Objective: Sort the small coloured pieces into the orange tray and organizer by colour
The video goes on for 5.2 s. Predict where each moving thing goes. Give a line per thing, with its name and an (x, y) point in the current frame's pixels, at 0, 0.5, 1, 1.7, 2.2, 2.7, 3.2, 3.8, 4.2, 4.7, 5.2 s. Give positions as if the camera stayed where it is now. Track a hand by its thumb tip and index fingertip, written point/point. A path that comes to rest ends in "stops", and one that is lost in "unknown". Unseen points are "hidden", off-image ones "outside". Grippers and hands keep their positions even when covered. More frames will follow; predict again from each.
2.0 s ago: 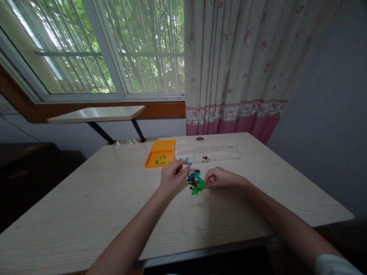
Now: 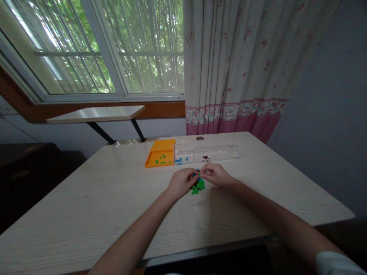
small green piece: hidden (186, 161) (188, 162) (186, 160) (163, 157) hidden hidden hidden hidden hidden hidden
small brown piece: hidden hidden hidden hidden hidden hidden hidden (199, 172) (200, 171) (215, 154) (213, 154)
left hand: (198, 177)/(199, 176) (184, 164)/(185, 162) (186, 165)/(186, 164) (183, 163)/(183, 161) (161, 155)/(160, 155) (192, 173)/(195, 171) (196, 177)/(198, 176) (195, 174)/(197, 173) (196, 174)/(196, 172) (188, 169)/(187, 171) (189, 169)/(188, 172)
right hand: (201, 175)/(200, 174) (204, 173)/(201, 172) (204, 174)/(200, 172) (203, 174)/(203, 174) (205, 173)/(203, 174) (200, 175)/(201, 175) (199, 176)/(199, 176) (200, 175)/(200, 173) (202, 173)/(201, 172) (218, 156)/(216, 155) (217, 157)/(215, 156)

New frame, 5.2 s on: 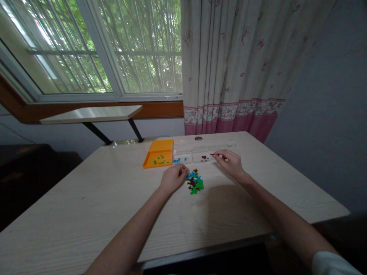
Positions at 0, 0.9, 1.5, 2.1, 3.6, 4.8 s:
left hand: (187, 170)/(186, 172) (187, 170)/(187, 172) (187, 171)/(191, 169) (186, 177)/(196, 172) (197, 174)/(197, 171) (196, 172)/(196, 171)
right hand: (215, 156)/(214, 156) (213, 156)/(212, 155) (199, 172)/(192, 169) (201, 174)/(196, 173) (196, 170)/(197, 175) (198, 172)/(197, 171)

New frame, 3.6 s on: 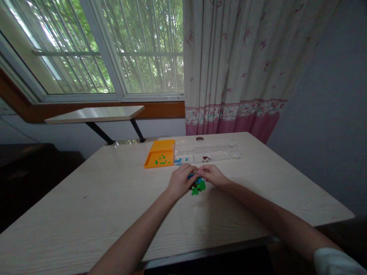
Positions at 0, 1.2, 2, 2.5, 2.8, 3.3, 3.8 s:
small blue piece: hidden (198, 170) (189, 163) (188, 162) (177, 159) hidden hidden
left hand: (198, 175)/(198, 172) (198, 172)/(198, 172) (188, 165)/(188, 165) (187, 164)/(187, 163) (176, 160)/(177, 159) (180, 163)/(182, 160) (198, 178)/(197, 176)
right hand: (198, 170)/(198, 175) (199, 173)/(199, 172) (204, 176)/(201, 175) (204, 177)/(200, 176) (204, 177)/(200, 176) (203, 176)/(201, 176) (198, 174)/(197, 176)

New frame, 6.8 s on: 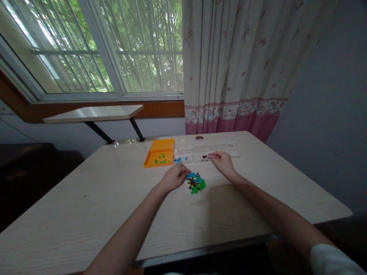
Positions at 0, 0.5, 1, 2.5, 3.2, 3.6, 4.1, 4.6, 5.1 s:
left hand: (187, 173)/(192, 173) (189, 175)/(192, 175) (192, 172)/(194, 174) (182, 161)/(181, 156) (181, 161)/(180, 156) (177, 158)/(176, 156) (179, 161)/(179, 157) (191, 172)/(194, 171) (197, 180)/(198, 177)
right hand: (211, 156)/(210, 156) (201, 175)/(197, 175) (200, 174)/(197, 171) (202, 174)/(197, 172) (202, 175)/(198, 175) (203, 175)/(200, 175) (207, 184)/(201, 183) (201, 180)/(200, 181) (200, 174)/(200, 177)

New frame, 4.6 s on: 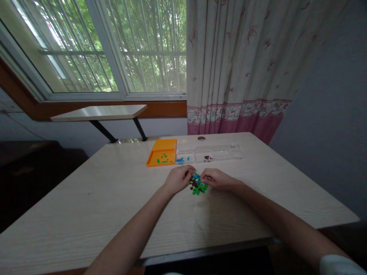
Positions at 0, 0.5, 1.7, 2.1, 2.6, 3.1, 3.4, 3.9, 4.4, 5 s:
wide green piece: hidden (198, 177) (189, 160) (189, 161) (192, 164) (165, 156) (166, 159) stops
left hand: (193, 172)/(196, 171) (200, 181)/(200, 177) (187, 165)/(186, 162) (188, 166)/(187, 163) (190, 168)/(190, 165) (165, 158)/(163, 157) (169, 159)/(168, 155) (196, 178)/(200, 178) (197, 176)/(198, 175) (198, 176)/(198, 176)
right hand: (203, 181)/(202, 182) (202, 175)/(202, 177) (203, 190)/(204, 183) (203, 190)/(204, 183) (203, 190)/(204, 182) (209, 187)/(209, 180) (208, 187)/(207, 182) (207, 178)/(206, 179) (202, 171)/(203, 176) (202, 172)/(201, 174)

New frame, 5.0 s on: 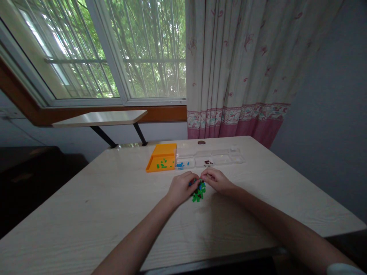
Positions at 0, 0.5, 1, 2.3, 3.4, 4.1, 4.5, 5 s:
small green piece: hidden (200, 179) (187, 166) (164, 161) hidden hidden hidden hidden
small brown piece: hidden hidden hidden hidden hidden (200, 175) (214, 163) (216, 161)
left hand: (198, 182)/(199, 182) (199, 180)/(199, 180) (185, 170)/(186, 168) (162, 160)/(161, 159) (199, 177)/(199, 179) (200, 177)/(200, 179) (188, 175)/(187, 177) (187, 180)/(191, 178)
right hand: (202, 178)/(202, 179) (203, 180)/(202, 178) (207, 179)/(205, 178) (207, 181)/(205, 180) (203, 177)/(200, 176) (204, 177)/(202, 176) (217, 166)/(214, 164) (219, 164)/(216, 162)

